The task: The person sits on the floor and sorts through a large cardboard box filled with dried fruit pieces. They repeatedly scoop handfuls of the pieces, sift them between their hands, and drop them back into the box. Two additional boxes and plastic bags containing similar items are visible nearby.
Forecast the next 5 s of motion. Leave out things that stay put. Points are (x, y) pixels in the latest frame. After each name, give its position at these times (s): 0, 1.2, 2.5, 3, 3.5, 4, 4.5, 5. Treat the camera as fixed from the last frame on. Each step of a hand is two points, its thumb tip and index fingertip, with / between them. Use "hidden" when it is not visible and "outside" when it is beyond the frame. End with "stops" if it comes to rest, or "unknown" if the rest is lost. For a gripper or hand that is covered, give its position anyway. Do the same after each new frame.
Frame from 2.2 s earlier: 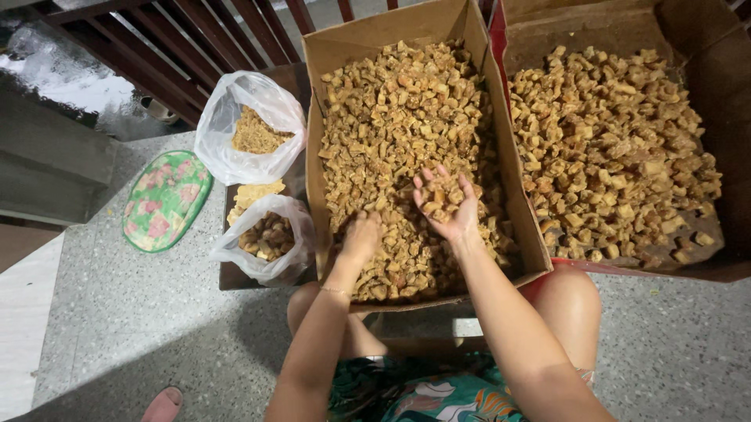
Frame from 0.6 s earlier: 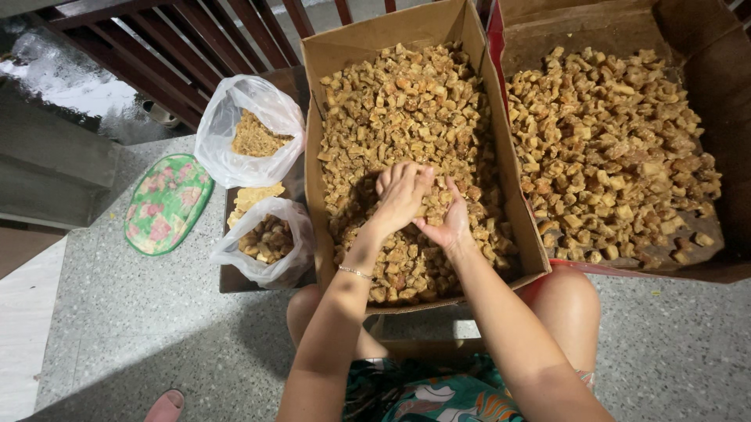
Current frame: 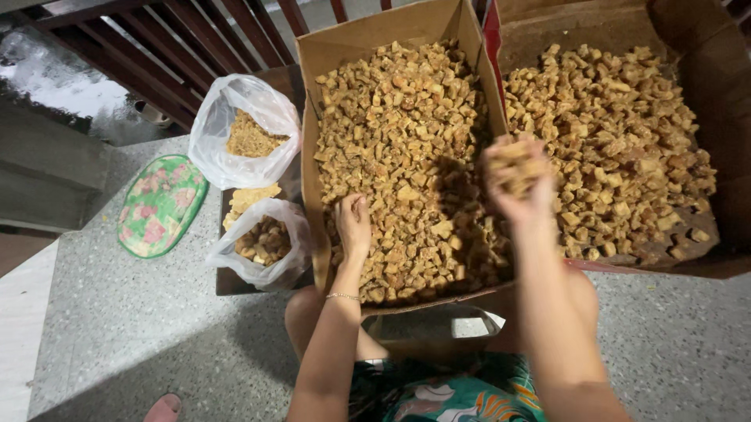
left hand: (363, 201)/(359, 197) (408, 253)/(394, 240) (420, 157)/(435, 163) (413, 291)/(404, 251) (384, 232)/(391, 226) (414, 170)/(420, 160) (390, 227)/(381, 210) (410, 300)/(389, 246)
right hand: (536, 139)/(524, 145) (434, 190)/(433, 189) (448, 173)/(415, 174) (445, 179)/(420, 164) (442, 181)/(419, 166) (434, 180)/(409, 179) (439, 177)/(425, 169) (623, 137)/(674, 128)

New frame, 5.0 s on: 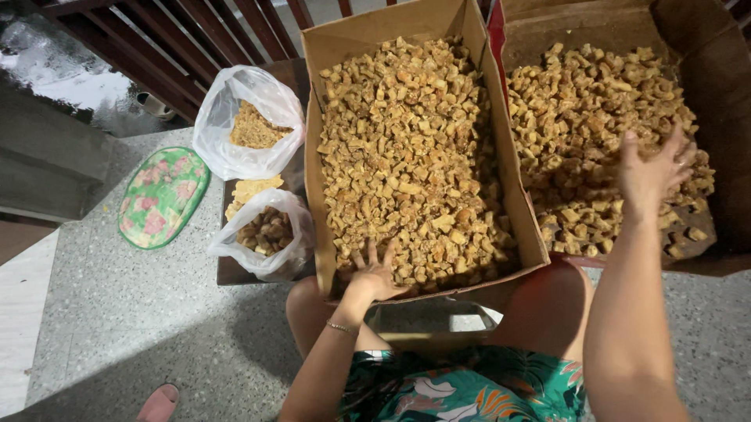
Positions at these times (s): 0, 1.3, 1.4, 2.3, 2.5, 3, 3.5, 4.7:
left hand: (413, 292)/(393, 239) (381, 295)/(371, 246) (387, 290)/(381, 248) (389, 286)/(377, 228) (417, 266)/(393, 211) (407, 194)/(388, 165) (415, 249)/(407, 221) (405, 148)/(411, 150)
right hand: (626, 134)/(676, 127) (487, 263)/(460, 234) (475, 272)/(454, 237) (476, 252)/(455, 207) (438, 247)/(425, 200) (431, 187)/(437, 171) (422, 248)/(416, 221) (449, 167)/(419, 165)

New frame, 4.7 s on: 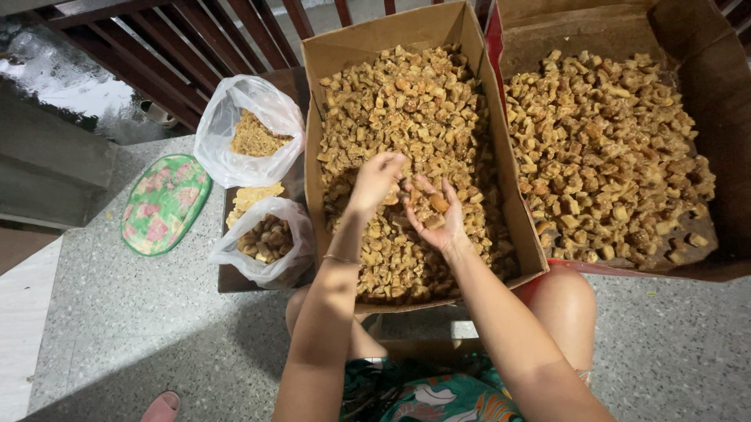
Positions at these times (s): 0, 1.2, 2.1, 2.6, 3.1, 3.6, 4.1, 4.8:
handful of dried fruit pieces: (428, 206) (426, 212) (425, 205) (423, 207) (427, 205) (513, 171) hidden hidden
left hand: (400, 159)/(407, 160) (416, 200)/(418, 191) (408, 175)/(412, 165) (393, 160)/(410, 167) (393, 172)/(409, 168) (391, 212)/(384, 199) (446, 250)/(435, 207) (406, 248)/(408, 237)
right hand: (446, 176)/(416, 174) (440, 179)/(417, 176) (449, 177)/(411, 177) (439, 179)/(414, 178) (443, 179)/(416, 175) (528, 145)/(519, 151) (559, 138)/(570, 130) (436, 182)/(435, 178)

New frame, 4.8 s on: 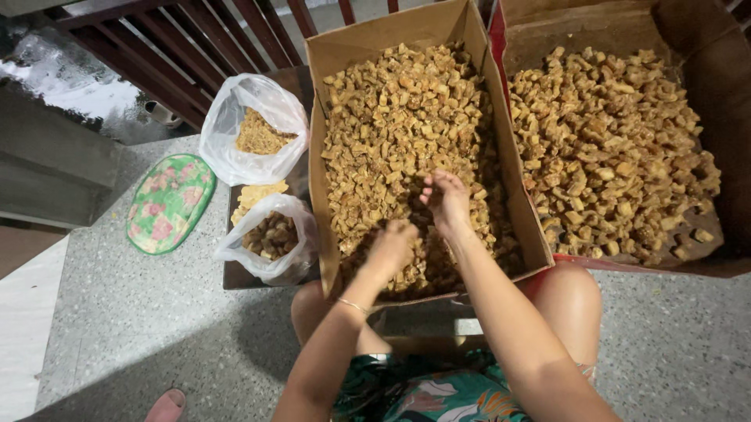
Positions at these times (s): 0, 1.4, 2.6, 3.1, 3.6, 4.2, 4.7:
left hand: (409, 241)/(411, 231) (416, 163)/(425, 143) (463, 255)/(459, 209) (384, 245)/(388, 221) (434, 191)/(435, 187) (425, 186)/(429, 149) (391, 187)/(399, 152)
right hand: (438, 175)/(437, 172) (453, 173)/(421, 171) (608, 120)/(619, 116) (461, 161)/(454, 158) (447, 174)/(418, 173) (454, 174)/(425, 162) (457, 172)/(428, 159)

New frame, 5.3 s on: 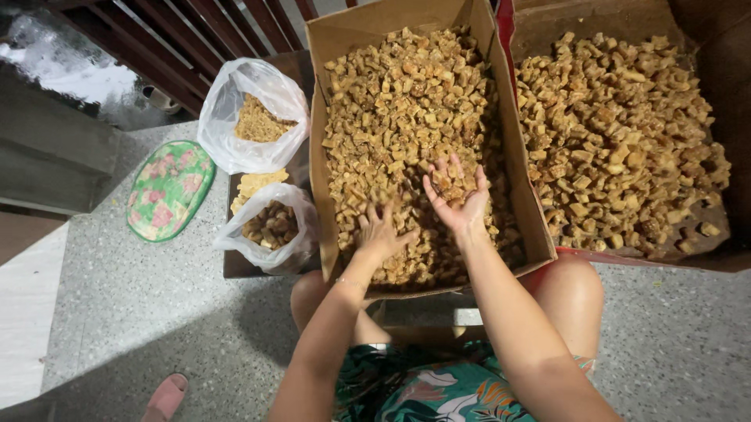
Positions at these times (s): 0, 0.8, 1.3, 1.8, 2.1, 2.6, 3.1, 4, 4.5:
handful of dried fruit pieces: (453, 184) (443, 188) (443, 188) (443, 190) (447, 191) (617, 102) hidden hidden hidden
handful of dried fruit pieces: hidden hidden hidden hidden hidden hidden hidden (440, 202) (490, 186)
left hand: (418, 235)/(389, 198) (399, 195)/(403, 174) (430, 166)/(429, 144) (412, 173)/(413, 152) (424, 286)/(402, 242) (414, 288)/(406, 248) (401, 219)/(401, 205) (451, 157)/(463, 155) (448, 215)/(446, 201)
right hand: (479, 168)/(454, 155) (471, 166)/(441, 150) (467, 166)/(436, 157) (462, 164)/(440, 155) (456, 164)/(445, 163) (710, 56)/(688, 82) (460, 162)/(448, 162) (470, 166)/(421, 161) (511, 160)/(501, 153)

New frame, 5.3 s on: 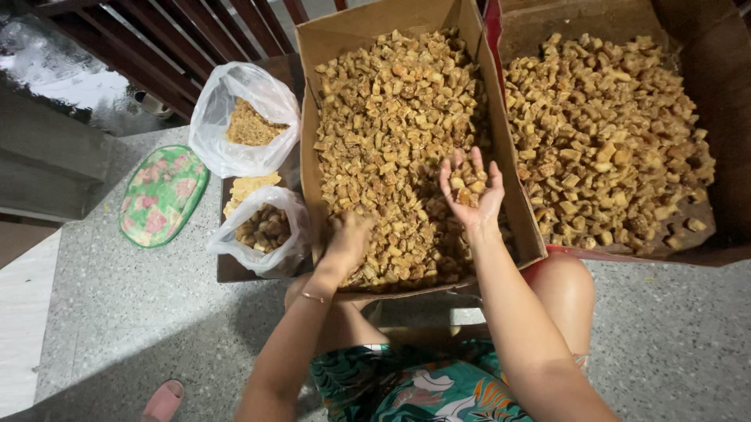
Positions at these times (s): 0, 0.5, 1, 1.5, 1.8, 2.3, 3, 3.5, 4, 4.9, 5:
handful of dried fruit pieces: (468, 183) (445, 191) (448, 192) (441, 188) (464, 185) (608, 112) hidden hidden hidden hidden hidden
left hand: (367, 221)/(364, 233) (440, 161)/(446, 156) (453, 159)/(455, 142) (422, 139)/(425, 127) (368, 180)/(370, 172) (374, 202)/(370, 191) (357, 111)/(354, 105) (407, 110)/(396, 103) (401, 185)/(385, 156) (405, 209)/(394, 190) (394, 195)/(391, 181)
right hand: (491, 164)/(475, 147) (474, 166)/(441, 163) (469, 166)/(437, 158) (468, 162)/(436, 156) (489, 159)/(465, 163) (664, 58)/(689, 63) (449, 94)/(458, 81) (424, 118)/(445, 101) (402, 200)/(409, 162) (451, 217)/(445, 186) (459, 218)/(454, 199)

